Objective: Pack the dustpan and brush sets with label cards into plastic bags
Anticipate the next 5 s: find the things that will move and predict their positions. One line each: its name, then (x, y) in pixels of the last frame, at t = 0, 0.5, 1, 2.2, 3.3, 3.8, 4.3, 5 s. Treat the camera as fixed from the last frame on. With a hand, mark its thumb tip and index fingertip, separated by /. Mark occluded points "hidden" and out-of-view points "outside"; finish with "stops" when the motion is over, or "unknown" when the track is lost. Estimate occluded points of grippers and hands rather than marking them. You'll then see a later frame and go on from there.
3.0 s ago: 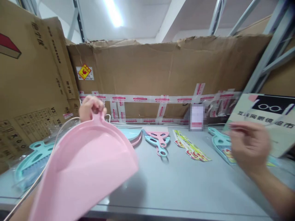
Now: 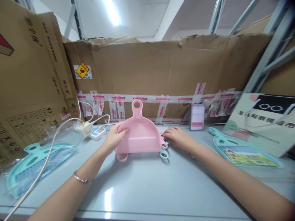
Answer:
pink dustpan: (138, 133) (139, 133) (138, 131) (145, 141) (144, 144) (143, 144) (140, 141) (141, 144)
pink brush with white bristles: (162, 139) (192, 107) (142, 134) (145, 138) (144, 142) (143, 142) (140, 138) (141, 140)
left hand: (131, 128)/(130, 125) (130, 129)/(132, 126) (129, 127)/(134, 125) (141, 133)/(140, 130) (141, 133)/(136, 138) (140, 132)/(140, 133) (136, 130)/(137, 130) (138, 132)/(137, 132)
right hand: (166, 138)/(162, 140) (202, 102)/(199, 105) (151, 125)/(148, 125) (147, 126)/(147, 128) (142, 119)/(143, 121) (142, 119)/(142, 120) (162, 122)/(158, 124) (188, 143)/(188, 138)

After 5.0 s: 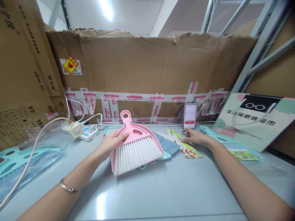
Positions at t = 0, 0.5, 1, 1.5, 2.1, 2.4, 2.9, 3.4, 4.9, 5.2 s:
pink dustpan: (135, 144) (134, 143) (135, 141) (136, 140) (135, 137) (139, 139) (147, 136) (147, 137) (151, 155) (150, 153)
pink brush with white bristles: (135, 141) (134, 140) (133, 137) (135, 137) (133, 134) (138, 137) (146, 133) (145, 134) (150, 150) (150, 150)
colorful label card: (189, 145) (190, 138) (138, 146) (141, 142) (139, 136) (144, 139) (152, 135) (152, 135) (157, 146) (156, 145)
clear plastic bag: hidden hidden hidden hidden hidden hidden hidden hidden (126, 121) (136, 121)
left hand: (131, 132)/(131, 132) (131, 132)/(130, 132) (131, 129)/(130, 132) (136, 140)/(131, 130) (135, 137)/(130, 127) (140, 139)/(132, 129) (46, 106)/(45, 105) (44, 124)/(39, 126) (113, 124)/(113, 126) (126, 129)/(124, 132)
right hand: (181, 141)/(181, 137) (186, 131)/(189, 130) (140, 138)/(145, 137) (143, 136)/(146, 133) (147, 135)/(149, 135) (144, 137)/(145, 134) (152, 133)/(152, 131) (151, 133)/(152, 130) (157, 140)/(155, 135) (156, 140)/(154, 137)

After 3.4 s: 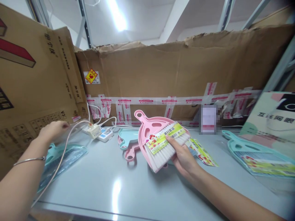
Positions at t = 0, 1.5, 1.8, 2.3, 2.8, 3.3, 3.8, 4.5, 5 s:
pink dustpan: (160, 140) (164, 158) (163, 156) (162, 146) (167, 136) (158, 135) (156, 136) (156, 135) (158, 133)
pink brush with white bristles: (158, 137) (163, 153) (163, 153) (163, 142) (167, 133) (158, 133) (156, 133) (156, 134) (158, 131)
colorful label card: (165, 138) (169, 149) (168, 149) (170, 143) (175, 139) (161, 137) (159, 137) (159, 137) (160, 135)
clear plastic bag: hidden (139, 123) (149, 123) (155, 130) (162, 125) (154, 128) (155, 131) (157, 134) (158, 133)
left hand: (73, 125)/(70, 127) (127, 126)/(127, 128) (139, 132)/(137, 134) (157, 143)/(156, 147) (164, 143)/(156, 133) (155, 145)/(151, 135) (149, 142)/(149, 137) (143, 131)/(149, 137) (141, 129)/(143, 133)
right hand: (164, 136)/(165, 133) (170, 143)/(168, 138) (169, 144)/(167, 140) (169, 144)/(167, 141) (176, 138)/(176, 133) (178, 135)/(179, 139) (177, 144)/(169, 133) (172, 141)/(170, 140) (172, 140)/(172, 138)

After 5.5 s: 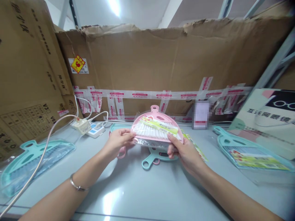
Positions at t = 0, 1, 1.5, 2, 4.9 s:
pink dustpan: (155, 127) (150, 122) (157, 120) (154, 120) (253, 148)
pink brush with white bristles: (155, 125) (150, 120) (157, 118) (154, 118) (252, 145)
colorful label card: (159, 127) (152, 121) (158, 124) (155, 127) (261, 152)
clear plastic bag: (156, 131) (152, 129) (157, 124) (154, 123) (261, 157)
left hand: (137, 133)/(136, 134) (134, 129)/(130, 129) (146, 152)/(142, 129) (139, 135)/(135, 126) (127, 125)/(127, 124)
right hand: (166, 134)/(169, 143) (171, 137)/(177, 115) (173, 133)/(169, 135) (168, 135)/(178, 117) unknown

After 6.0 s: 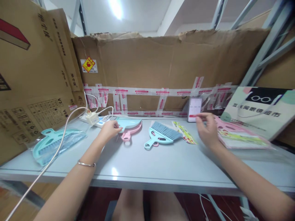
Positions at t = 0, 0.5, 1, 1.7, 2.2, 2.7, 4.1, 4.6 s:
teal dustpan: (128, 123) (118, 122) (140, 115) (144, 120) (142, 124) (141, 131) (147, 139) (146, 141)
teal brush with blue bristles: (162, 135) (162, 135) (162, 135) (161, 138) (158, 139) (169, 133) (150, 133) (151, 134)
left hand: (123, 127)/(118, 129) (108, 114)/(104, 110) (134, 85)/(140, 80) (135, 115)/(135, 114) (133, 116)/(136, 110) (131, 122)/(139, 111) (153, 124)/(149, 125) (152, 125)/(148, 127)
right hand: (197, 118)/(195, 117) (158, 127)/(159, 122) (150, 117)/(150, 108) (161, 141)/(161, 135) (161, 143)/(162, 142) (176, 120)/(179, 129) (148, 119)/(152, 118) (150, 125)/(151, 121)

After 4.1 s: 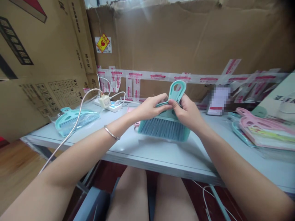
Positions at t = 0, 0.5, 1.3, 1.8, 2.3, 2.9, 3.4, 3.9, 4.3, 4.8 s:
teal dustpan: (166, 119) (165, 122) (168, 118) (165, 117) (171, 116) (155, 116) (156, 116) (155, 116) stops
teal brush with blue bristles: (166, 117) (164, 119) (164, 115) (161, 114) (169, 112) (154, 113) (155, 113) (155, 113) (154, 111) (156, 110)
colorful label card: hidden hidden hidden hidden hidden (203, 127) (210, 131) (187, 126) (162, 121) (164, 118)
left hand: (172, 106)/(166, 107) (171, 107)/(164, 110) (165, 106)/(173, 108) (162, 108)/(170, 108) (141, 89)/(144, 94) (152, 109)/(154, 108) (152, 109)/(154, 108) (153, 108)/(153, 107) (154, 105)/(155, 107) (159, 117)/(157, 107)
right hand: (167, 99)/(170, 101) (168, 106)/(168, 104) (174, 105)/(177, 99) (170, 106)/(171, 100) (176, 101)/(176, 100) (194, 117)/(199, 116) (200, 120)/(207, 119) unknown

